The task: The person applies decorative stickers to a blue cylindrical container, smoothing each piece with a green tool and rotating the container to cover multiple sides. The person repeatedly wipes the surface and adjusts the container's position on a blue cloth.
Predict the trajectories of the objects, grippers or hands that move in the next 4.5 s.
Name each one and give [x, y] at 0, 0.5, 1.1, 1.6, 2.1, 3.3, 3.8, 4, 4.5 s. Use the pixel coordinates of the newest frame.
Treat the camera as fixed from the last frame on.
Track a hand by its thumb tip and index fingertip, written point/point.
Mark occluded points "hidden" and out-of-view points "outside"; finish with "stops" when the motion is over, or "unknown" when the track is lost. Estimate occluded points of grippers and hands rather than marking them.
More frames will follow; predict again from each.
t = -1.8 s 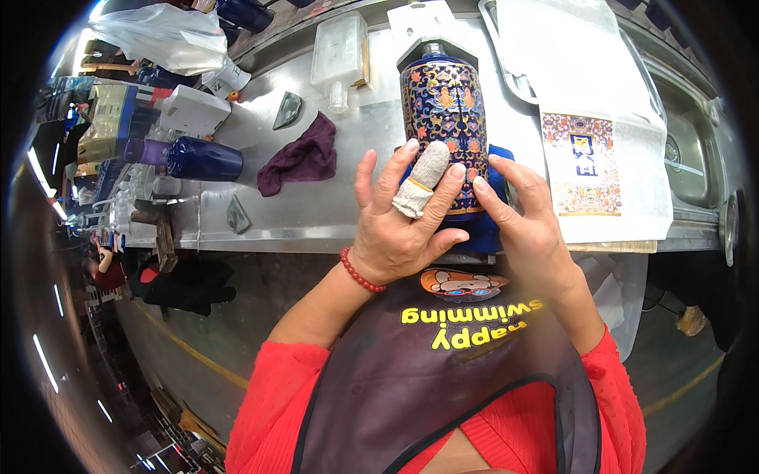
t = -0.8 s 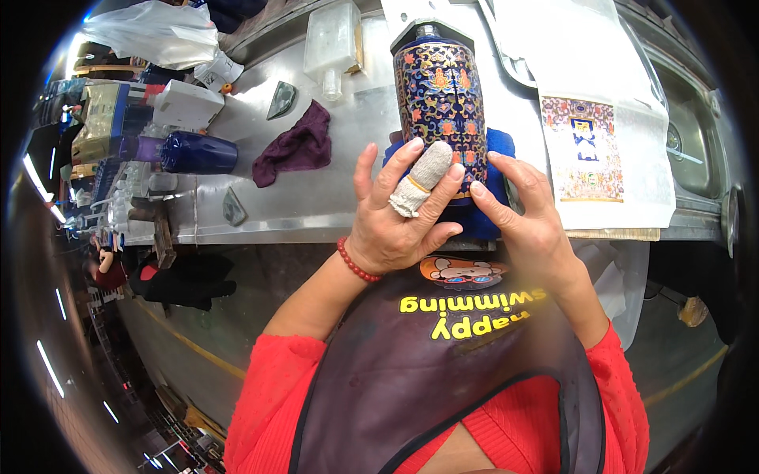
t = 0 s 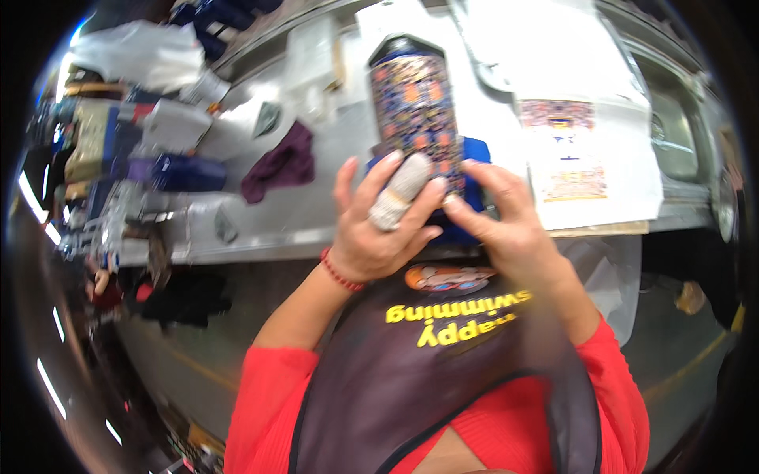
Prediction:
left hand: [432, 226]/[434, 186] [417, 221]/[400, 172] [423, 201]/[379, 141] [433, 198]/[386, 138] [341, 307]/[416, 310] [291, 302]/[369, 348] [318, 288]/[390, 343] [336, 313]/[410, 352] [363, 226]/[380, 237]
right hand: [475, 225]/[447, 203] [460, 224]/[451, 181] [449, 203]/[462, 153] [456, 196]/[465, 153] [480, 305]/[477, 281] [427, 332]/[424, 303] [451, 323]/[447, 291] [465, 324]/[465, 296] [483, 237]/[466, 196]

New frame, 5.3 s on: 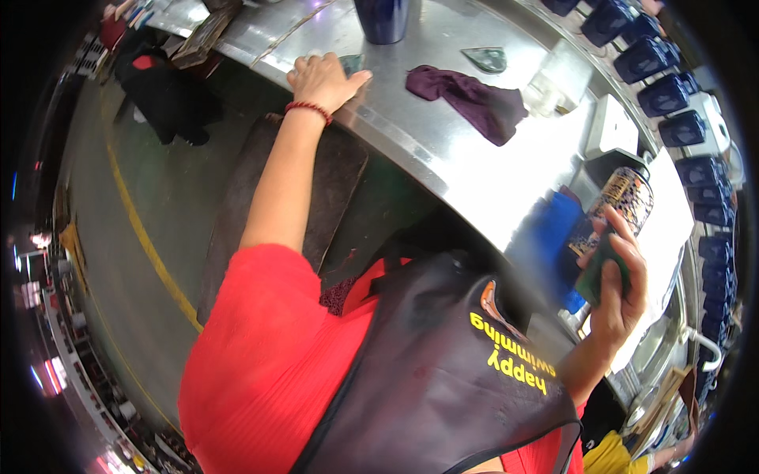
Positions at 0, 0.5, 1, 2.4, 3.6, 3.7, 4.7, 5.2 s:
mottled gray-green scraper: [349, 65] [654, 251] [637, 406] [626, 433] hidden hidden hidden hidden
dark green scraper: [601, 270] [637, 256] [657, 418] hidden hidden hidden hidden hidden
left hand: [368, 74]/[338, 61] [627, 252]/[638, 227] [636, 255]/[647, 233] [549, 82]/[552, 65] [620, 258]/[638, 194] [620, 258]/[638, 194] [624, 245]/[642, 193] [624, 245]/[639, 191]
right hand: [615, 261]/[611, 240] [603, 272]/[623, 245] [651, 420]/[654, 407] [637, 439]/[639, 435] [610, 241]/[635, 211] [610, 240]/[635, 211] [612, 237]/[640, 206] [611, 237]/[639, 205]

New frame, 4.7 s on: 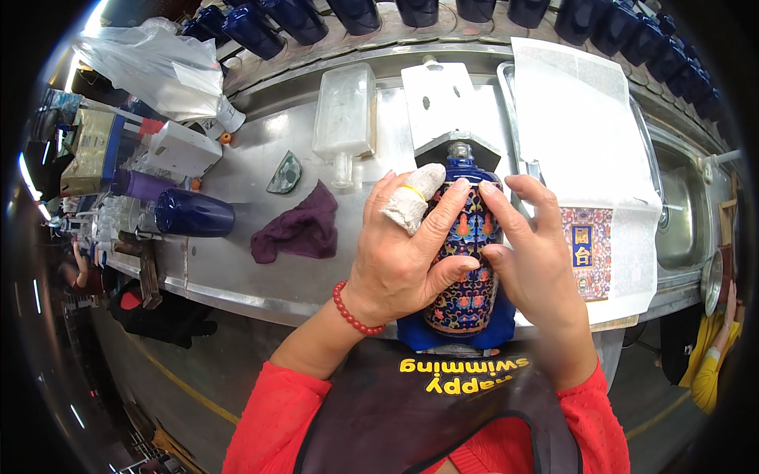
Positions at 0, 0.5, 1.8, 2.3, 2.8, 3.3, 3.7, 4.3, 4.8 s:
mottled gray-green scraper: hidden hidden [516, 245] [513, 266] [510, 285] [506, 304] stops
left hand: [479, 270]/[463, 185] [481, 268]/[461, 182] [478, 286]/[469, 208] [476, 303]/[465, 213] [475, 311]/[464, 220] [468, 323]/[447, 232] [457, 316]/[436, 231] [459, 314]/[437, 232] [463, 314]/[441, 233]
right hand: [483, 249]/[485, 189] [480, 251]/[482, 190] [477, 286]/[483, 227] [477, 291]/[485, 235] [477, 298]/[483, 243] [471, 337]/[473, 289] [471, 340]/[476, 292] [470, 342]/[473, 298] [470, 339]/[468, 306]

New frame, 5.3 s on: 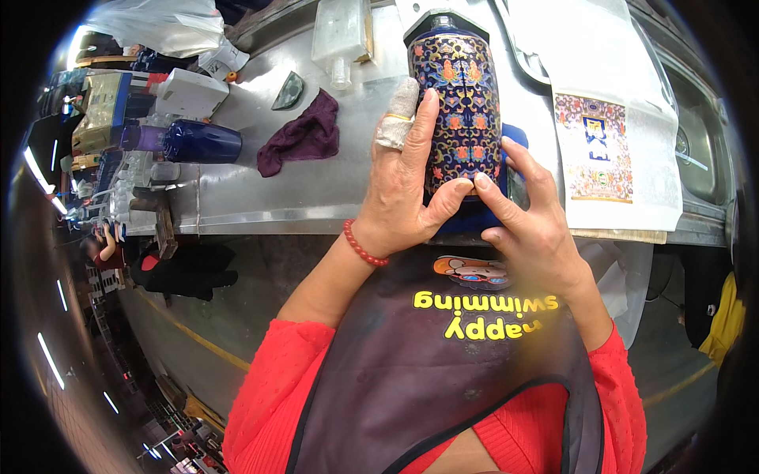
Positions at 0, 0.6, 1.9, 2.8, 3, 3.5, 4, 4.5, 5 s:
mottled gray-green scraper: [516, 186] [517, 185] [556, 148] [514, 194] [514, 193] [441, 133] hidden hidden hidden
left hand: [469, 186]/[428, 94] [463, 175]/[423, 92] [461, 222]/[457, 177] [453, 206]/[465, 183] [454, 211]/[476, 198] [460, 221]/[481, 215] [476, 187]/[447, 103] [491, 197]/[453, 102] [493, 194]/[454, 100]
right hand: [481, 229]/[477, 175] [482, 227]/[477, 172] [551, 157]/[534, 116] [508, 213]/[480, 185] [517, 210]/[489, 179] [473, 123]/[465, 108] [513, 146]/[485, 94] [509, 152]/[486, 100] [494, 160]/[489, 105]

